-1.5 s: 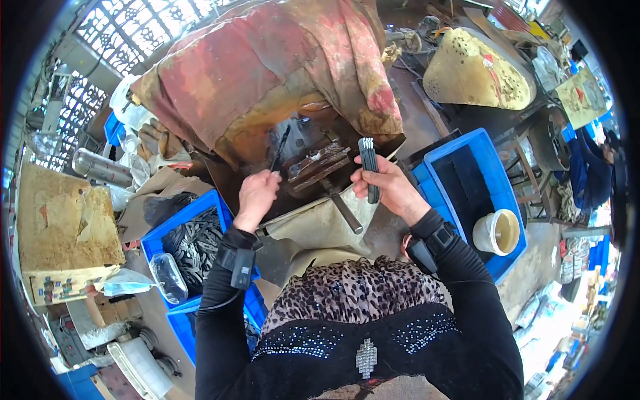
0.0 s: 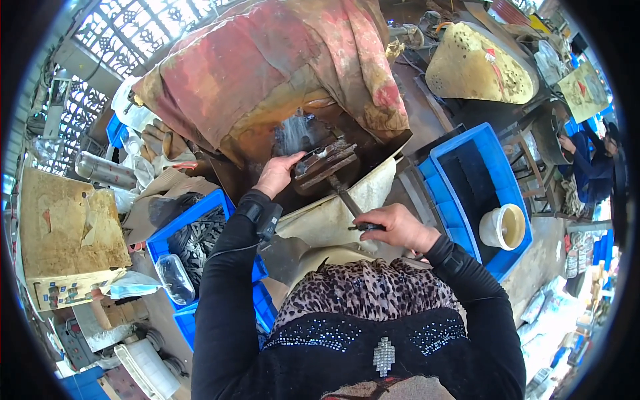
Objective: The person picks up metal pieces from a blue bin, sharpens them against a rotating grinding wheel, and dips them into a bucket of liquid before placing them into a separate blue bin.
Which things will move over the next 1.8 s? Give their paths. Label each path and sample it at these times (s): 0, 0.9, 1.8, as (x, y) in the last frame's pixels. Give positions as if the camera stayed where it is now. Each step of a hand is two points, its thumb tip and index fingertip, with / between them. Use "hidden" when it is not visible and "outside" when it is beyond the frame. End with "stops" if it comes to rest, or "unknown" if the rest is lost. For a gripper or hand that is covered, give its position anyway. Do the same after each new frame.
bundle of metal blades: (368, 227) (319, 110) (264, 60)
rusty clamp jig with handle: (327, 170) (308, 160) (308, 160)
left hand: (291, 167)/(304, 153) (268, 186)/(269, 170) (265, 188)/(272, 179)
right hand: (363, 239)/(358, 222) (305, 131)/(309, 115) (258, 80)/(270, 72)

